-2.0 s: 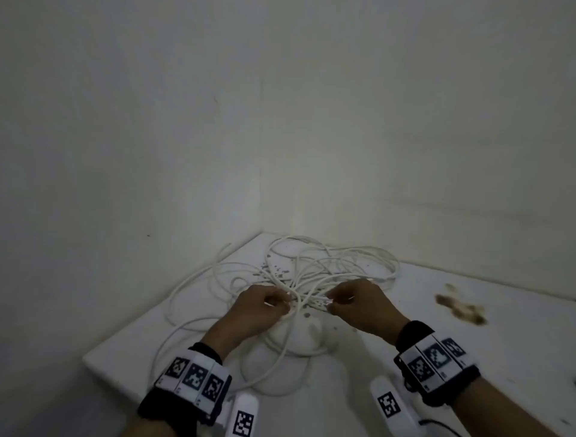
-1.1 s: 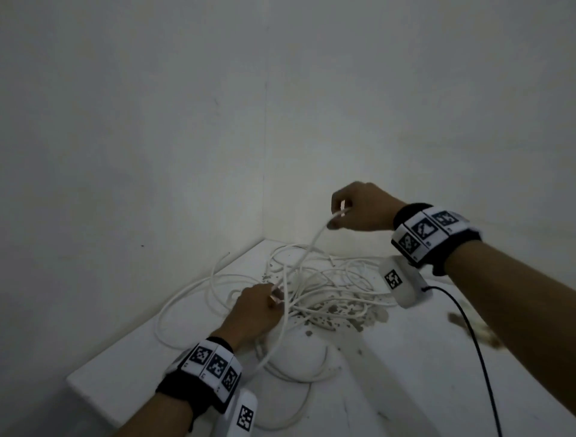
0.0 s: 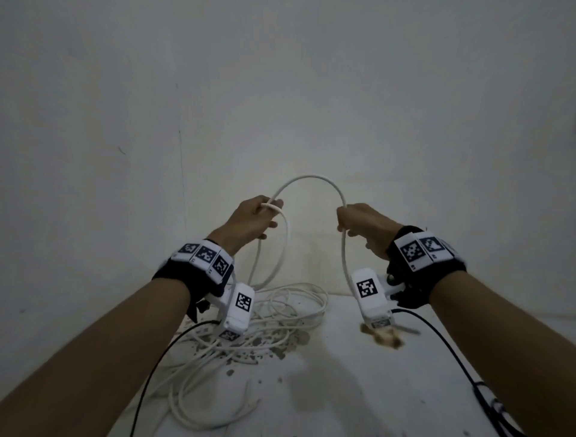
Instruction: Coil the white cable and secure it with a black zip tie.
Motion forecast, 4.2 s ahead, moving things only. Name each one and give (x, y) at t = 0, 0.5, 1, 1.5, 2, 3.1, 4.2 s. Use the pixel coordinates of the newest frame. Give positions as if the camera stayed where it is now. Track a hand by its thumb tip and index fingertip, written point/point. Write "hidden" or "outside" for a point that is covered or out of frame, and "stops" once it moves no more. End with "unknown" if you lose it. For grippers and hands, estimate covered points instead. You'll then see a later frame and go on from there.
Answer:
white cable: (309, 177) (294, 234) (287, 169) (317, 225) (278, 300) (326, 270) (305, 289)
left hand: (281, 202)/(281, 209) (297, 236)/(308, 227) (273, 278)/(260, 262) (247, 280)/(247, 294) (301, 255)/(310, 258) (325, 269)/(336, 286) (292, 260)/(300, 264)
right hand: (343, 218)/(338, 219) (295, 233)/(298, 229) (326, 186)/(312, 190) (383, 218)/(368, 218) (317, 288)/(313, 295) (334, 262)/(329, 274) (318, 294)/(312, 271)

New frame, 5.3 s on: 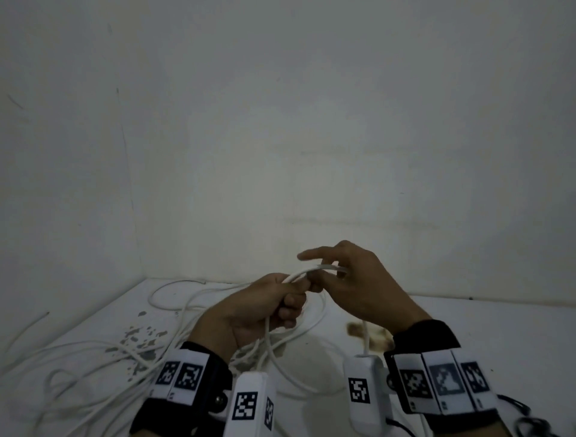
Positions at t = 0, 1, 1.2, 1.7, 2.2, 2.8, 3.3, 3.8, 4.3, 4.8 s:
white cable: (301, 274) (287, 283) (294, 270) (308, 258) (297, 254) (304, 264) (316, 253) (309, 258) (291, 268) (263, 251)
left hand: (310, 278)/(318, 292) (296, 273)/(314, 276) (291, 274)/(299, 276) (299, 245)/(281, 277) (272, 238)/(255, 265) (264, 235)/(244, 265) (279, 241)/(252, 264) (285, 248)/(257, 266) (264, 246)/(230, 265) (229, 221)/(201, 241)
right hand: (311, 273)/(295, 265) (315, 247)/(307, 258) (350, 223)/(342, 238) (340, 225)/(349, 243) (338, 234)/(329, 251) (299, 279)/(314, 261) (308, 265)/(313, 276) (312, 268)/(327, 271) (356, 264)/(361, 269) (352, 234)/(373, 244)

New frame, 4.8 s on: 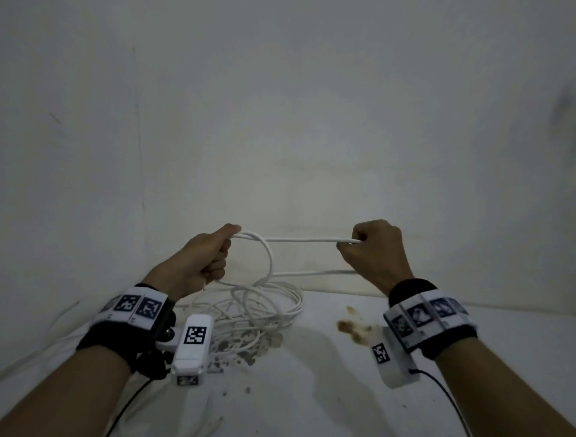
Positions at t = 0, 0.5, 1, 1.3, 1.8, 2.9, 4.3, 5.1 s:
white cable: (270, 254) (275, 248) (219, 261) (245, 256) (272, 256) (257, 267) (260, 263) (275, 236)
left hand: (242, 227)/(219, 244) (241, 221)/(221, 240) (198, 231)/(174, 247) (207, 228)/(192, 247) (228, 232)/(214, 254) (170, 241)/(173, 262) (230, 245)/(237, 262) (249, 254)/(252, 247)
right hand: (344, 242)/(360, 250) (334, 208)/(353, 239) (361, 232)/(367, 244) (337, 246)/(370, 251) (282, 255)/(273, 289) (318, 238)/(326, 259) (339, 256)/(328, 265) (298, 241)/(297, 258)

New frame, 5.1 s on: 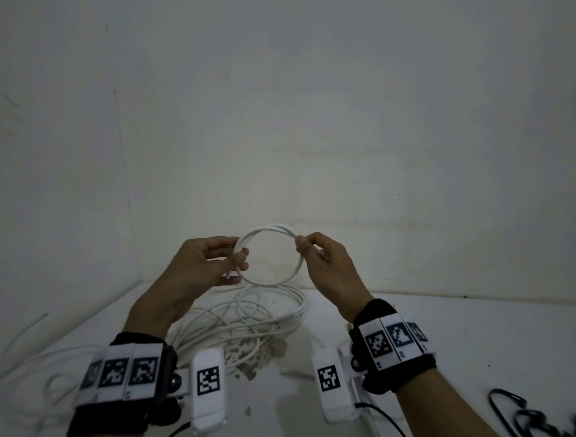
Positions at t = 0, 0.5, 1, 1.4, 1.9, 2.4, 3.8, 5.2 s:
white cable: (274, 230) (286, 236) (280, 248) (247, 248) (249, 282) (275, 286) (302, 245) (285, 259)
left hand: (244, 253)/(247, 244) (251, 262)/(261, 239) (244, 234)/(243, 255) (192, 231)/(196, 244) (224, 234)/(227, 245) (276, 263)/(279, 282) (271, 232)/(267, 262) (235, 229)/(225, 252)
right hand: (300, 235)/(300, 255) (314, 236)/(320, 260) (300, 252)/(309, 271) (322, 285)/(311, 291) (261, 297)/(278, 308) (268, 285)/(273, 281) (314, 250)/(314, 273) (358, 238)/(343, 245)

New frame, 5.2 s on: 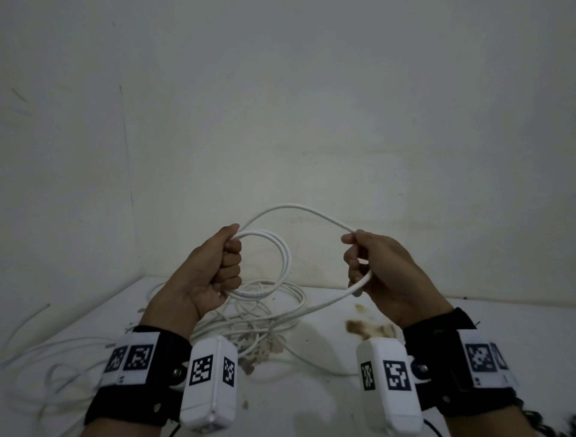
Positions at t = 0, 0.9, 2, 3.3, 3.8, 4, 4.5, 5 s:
white cable: (285, 255) (280, 260) (305, 247) (258, 265) (234, 272) (234, 269) (216, 268) (223, 269)
left hand: (236, 224)/(226, 247) (239, 228)/(235, 250) (268, 229)/(268, 258) (213, 245)/(209, 265) (189, 255)/(190, 274) (189, 252)/(188, 270) (160, 257)/(163, 270) (171, 238)/(176, 254)
right hand: (358, 235)/(343, 242) (357, 242)/(337, 243) (298, 274)/(305, 272) (368, 219)/(370, 262) (385, 218)/(390, 219) (390, 217)/(392, 241) (375, 220)/(400, 243) (324, 312)/(337, 320)

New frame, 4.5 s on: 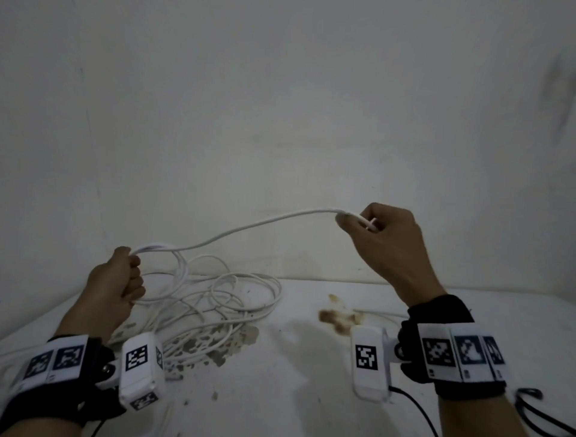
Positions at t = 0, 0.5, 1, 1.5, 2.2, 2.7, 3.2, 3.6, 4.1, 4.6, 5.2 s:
white cable: (183, 259) (191, 261) (223, 269) (261, 268) (277, 278) (274, 276) (258, 261) (262, 258) (281, 252) (273, 273) (259, 273)
left hand: (126, 250)/(128, 263) (137, 230)/(142, 247) (194, 215)/(199, 235) (245, 228)/(247, 251) (271, 236)/(262, 267) (264, 230)/(245, 261) (233, 216)/(217, 246) (238, 214)/(222, 245) (254, 219)/(232, 250) (249, 233)/(230, 258) (222, 233)/(207, 260)
right hand: (342, 210)/(365, 233) (292, 301)/(306, 309) (227, 271)/(229, 288) (290, 221)/(283, 231) (316, 215)/(305, 224) (318, 214)/(311, 228) (286, 265)/(284, 258) (257, 268)/(276, 257) (296, 247)/(300, 224) (292, 259)/(314, 270) (302, 254)/(325, 265)

